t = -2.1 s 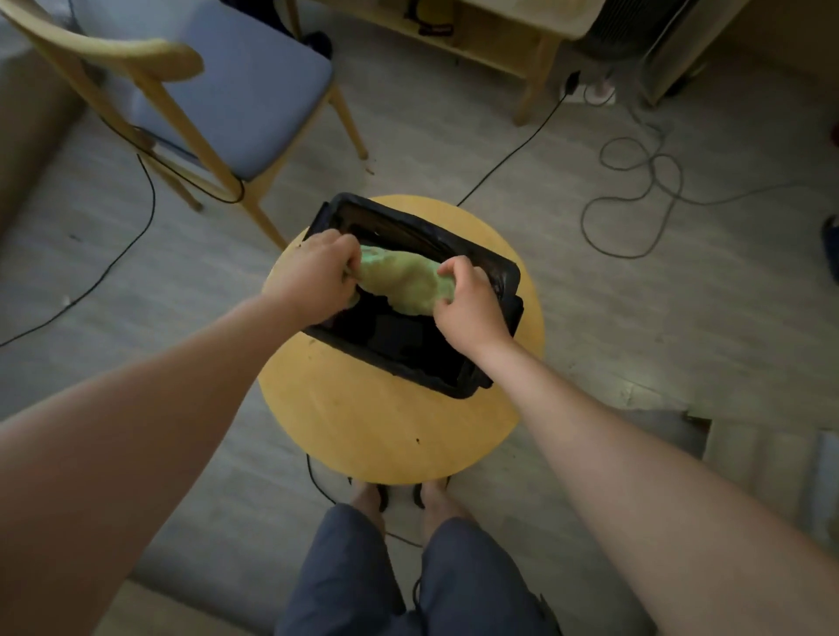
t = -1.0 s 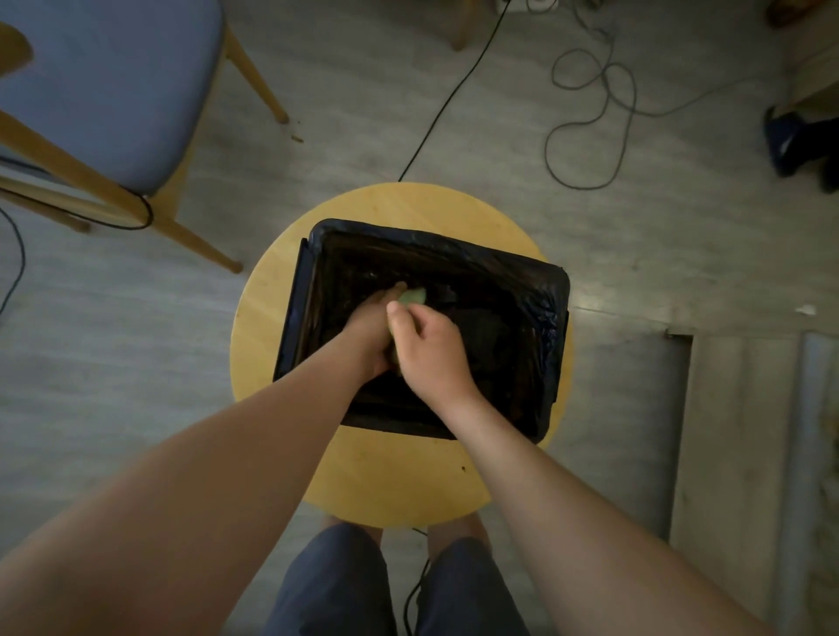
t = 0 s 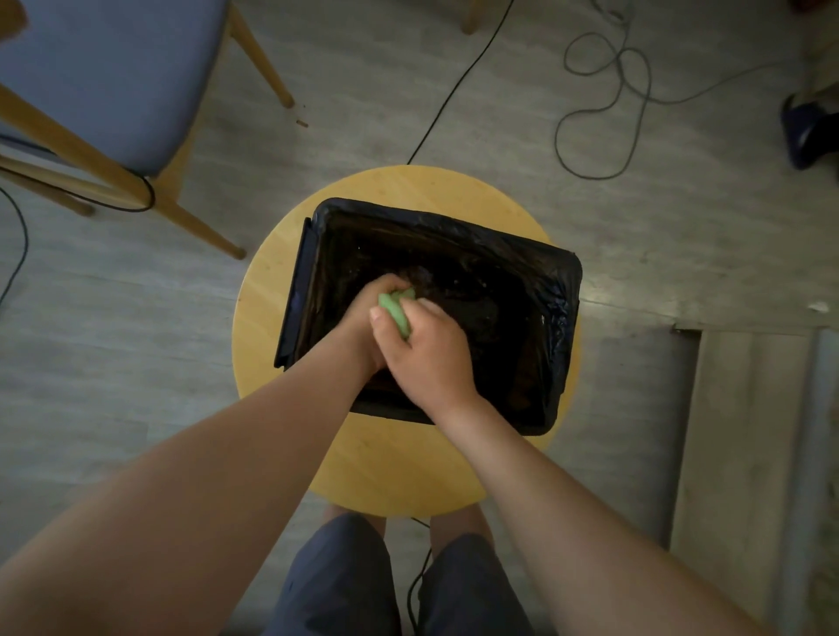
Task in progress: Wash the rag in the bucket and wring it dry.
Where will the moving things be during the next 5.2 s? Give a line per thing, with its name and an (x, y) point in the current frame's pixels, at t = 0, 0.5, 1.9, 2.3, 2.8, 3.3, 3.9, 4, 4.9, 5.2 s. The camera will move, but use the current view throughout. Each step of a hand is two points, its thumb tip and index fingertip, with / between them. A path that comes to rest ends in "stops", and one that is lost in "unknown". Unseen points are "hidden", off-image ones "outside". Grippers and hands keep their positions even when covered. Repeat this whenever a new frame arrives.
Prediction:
green rag: (396, 311) (419, 308) (425, 325) (409, 307) (428, 314) (410, 310) (430, 306) (428, 312) stops
left hand: (402, 287)/(409, 302) (405, 300)/(421, 287) (403, 309)/(403, 306) (402, 276)/(426, 299) (409, 290)/(429, 301) (406, 273)/(431, 297) (407, 283)/(425, 288) (397, 284)/(409, 288) (421, 272)/(429, 294) (395, 295)/(368, 278)
right hand: (381, 309)/(393, 335) (445, 282)/(450, 284) (463, 293)/(470, 294) (411, 307)/(407, 324) (462, 283)/(450, 298) (426, 299)/(419, 310) (467, 283)/(463, 286) (477, 295)/(481, 290) (462, 282)/(442, 309) (476, 279)/(495, 278)

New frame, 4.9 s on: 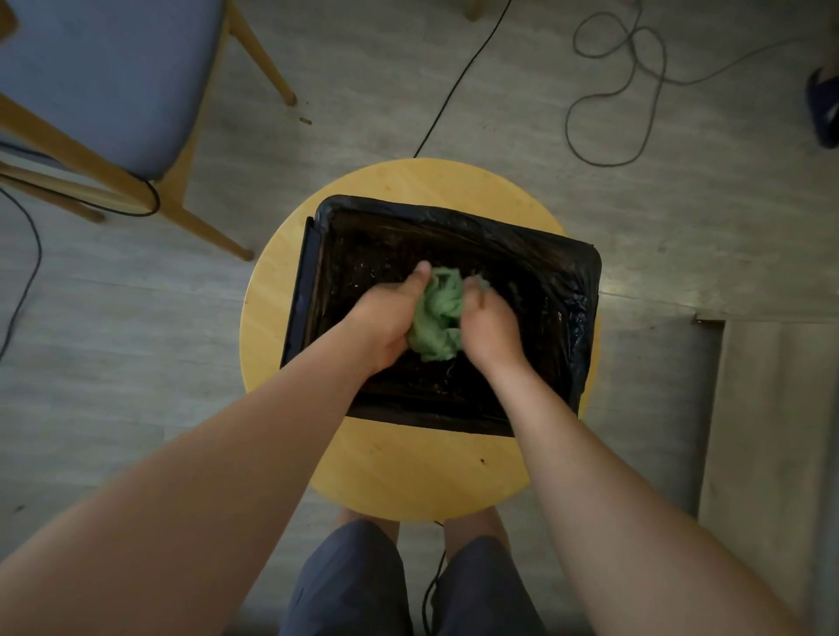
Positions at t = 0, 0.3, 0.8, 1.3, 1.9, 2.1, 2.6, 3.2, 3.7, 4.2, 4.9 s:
green rag: (438, 315) (434, 311) (441, 307) (425, 291) (434, 308) (438, 317) (413, 298) (422, 310) (425, 296) (422, 315) (412, 315)
left hand: (430, 270)/(439, 292) (403, 295)/(375, 277) (426, 299)/(384, 265) (417, 282)/(433, 297) (410, 288)/(407, 283) (407, 289)/(374, 278) (420, 282)/(437, 302) (397, 278)/(406, 284) (424, 311)/(429, 313) (399, 281)/(406, 286) (409, 288)/(432, 293)
right hand: (473, 279)/(452, 308) (488, 275)/(507, 273) (499, 275)/(483, 315) (412, 303)/(424, 347) (494, 279)/(475, 301) (512, 277)/(508, 287) (408, 301)/(407, 340) (472, 272)/(472, 286) (407, 301)/(406, 342) (473, 274)/(475, 280) (420, 275)/(430, 301)

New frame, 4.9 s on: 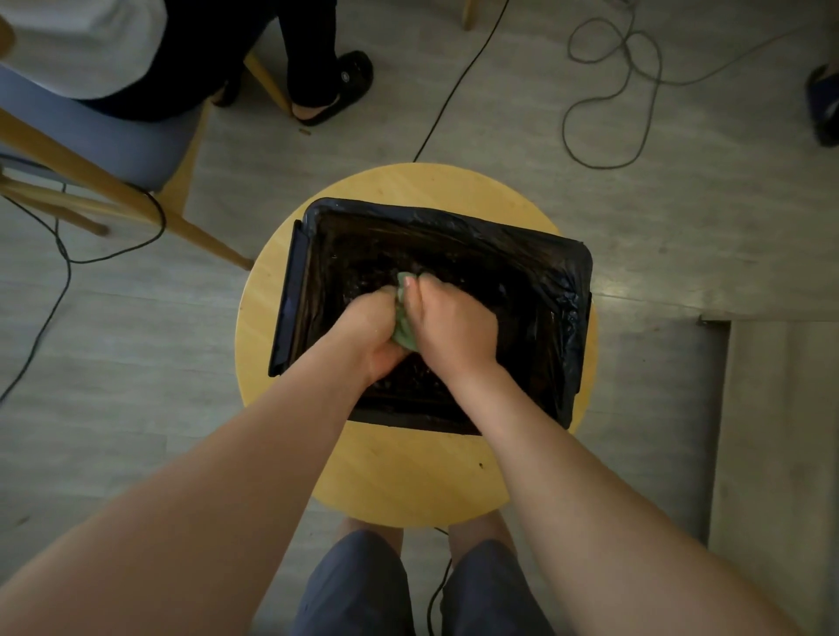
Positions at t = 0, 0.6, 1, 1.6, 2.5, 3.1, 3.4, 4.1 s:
green rag: (404, 317) (438, 321) (436, 308) (448, 320) (435, 327) (436, 323) (436, 329) (450, 340)
left hand: (400, 290)/(424, 295) (431, 339)/(427, 308) (423, 330)/(428, 288) (470, 377)/(444, 275) (423, 365)/(442, 258) (425, 332)/(409, 344) (411, 381)/(417, 367) (439, 383)/(464, 276)
right hand: (409, 276)/(422, 303) (464, 280)/(444, 305) (463, 278)/(437, 286) (459, 311)/(430, 304) (422, 379)/(417, 360) (432, 334)/(439, 332) (446, 342)/(456, 337) (450, 380)/(436, 362)

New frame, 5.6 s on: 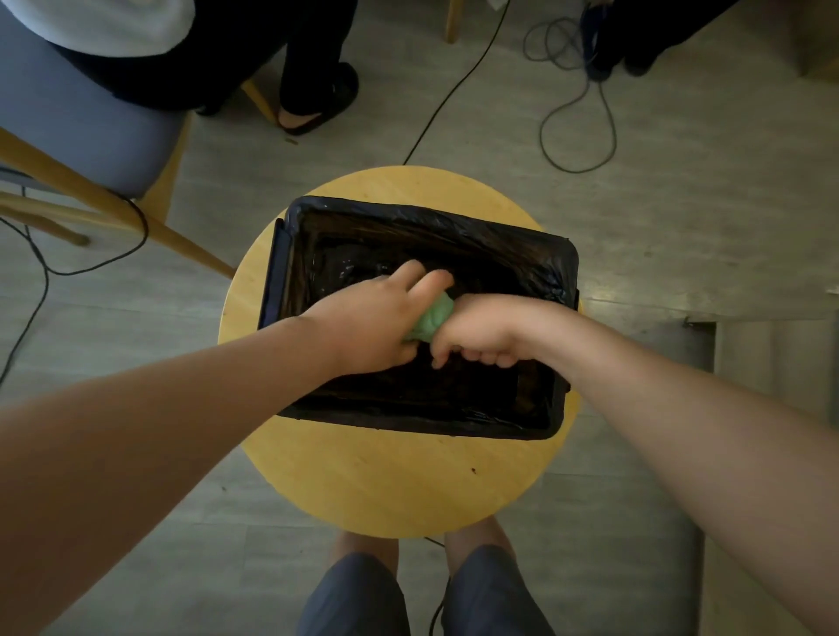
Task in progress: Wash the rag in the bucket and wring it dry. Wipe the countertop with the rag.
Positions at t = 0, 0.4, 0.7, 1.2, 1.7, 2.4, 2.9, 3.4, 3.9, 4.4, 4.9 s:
green rag: (431, 317) (426, 317) (428, 314) (424, 325) (425, 315) (470, 324) outside outside outside outside outside
left hand: (416, 345)/(448, 272) (410, 312)/(407, 304) (411, 339)/(400, 347) (415, 377)/(409, 352) (415, 384)/(408, 354) (440, 357)/(441, 298) outside outside unknown
right hand: (437, 362)/(454, 349) (425, 348)/(437, 342) (444, 313)/(445, 307) (446, 323)/(455, 318) (446, 305)/(463, 307) (460, 354)/(474, 337) outside outside unknown

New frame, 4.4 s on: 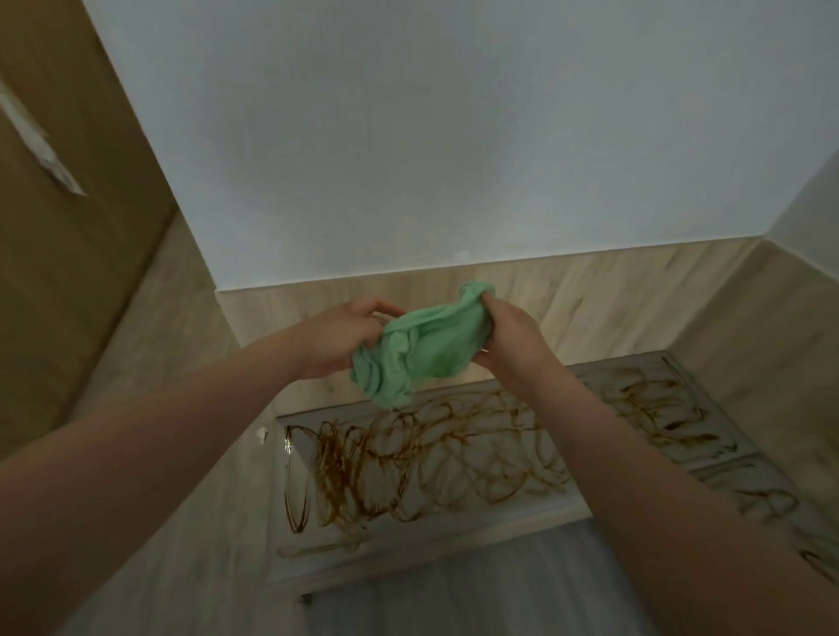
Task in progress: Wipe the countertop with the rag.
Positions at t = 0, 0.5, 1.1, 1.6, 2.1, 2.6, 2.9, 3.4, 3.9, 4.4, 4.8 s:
green rag: (419, 344) (374, 292) (290, 314) (249, 350) (287, 335) (305, 354) (300, 372) (295, 491) (305, 546) (306, 510) (304, 494)
left hand: (383, 341)/(406, 324) (337, 201)/(348, 237) (234, 184)/(239, 225) (222, 290)/(218, 285) (246, 294)/(256, 295) (262, 306)/(272, 300) (250, 355)/(258, 344) (250, 481)/(258, 487) (300, 552)/(305, 529) (305, 518)/(308, 478) (301, 508)/(296, 473)
right hand: (476, 300)/(460, 300) (432, 303)/(427, 291) (334, 291)/(335, 313) (257, 353)/(280, 298) (378, 301)/(362, 316) (379, 346)/(365, 331) (362, 368)/(360, 357) (339, 474)/(340, 470) (311, 552)/(317, 529) (308, 504)/(313, 476) (308, 507)/(308, 477)

